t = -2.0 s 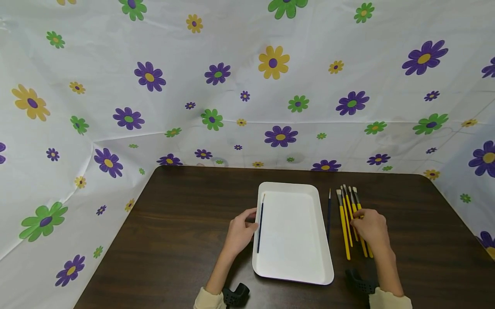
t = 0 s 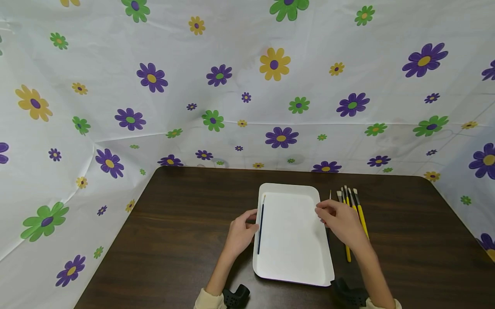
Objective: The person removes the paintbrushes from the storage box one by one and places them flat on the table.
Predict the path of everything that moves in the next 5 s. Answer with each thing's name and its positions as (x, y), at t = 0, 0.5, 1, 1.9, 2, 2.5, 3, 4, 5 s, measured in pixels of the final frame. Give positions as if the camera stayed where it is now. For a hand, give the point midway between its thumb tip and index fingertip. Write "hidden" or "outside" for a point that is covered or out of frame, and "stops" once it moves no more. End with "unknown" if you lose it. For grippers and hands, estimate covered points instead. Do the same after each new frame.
thin dark blue paintbrush: (261, 225) (261, 225) (261, 225) (261, 225) (261, 225) (261, 225) (260, 225) (259, 229) (282, 220)
right hand: (321, 210) (308, 211) (289, 218) (271, 231) (270, 232) (263, 233) (263, 234) (262, 239) (285, 222)

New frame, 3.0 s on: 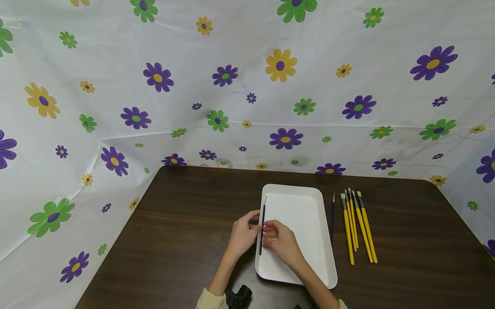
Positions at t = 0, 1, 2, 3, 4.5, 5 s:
thin dark blue paintbrush: (263, 226) (261, 229) (285, 221) (318, 211) (339, 221) (337, 221)
right hand: (266, 235) (265, 240) (288, 223) (322, 212) (346, 223) (345, 224)

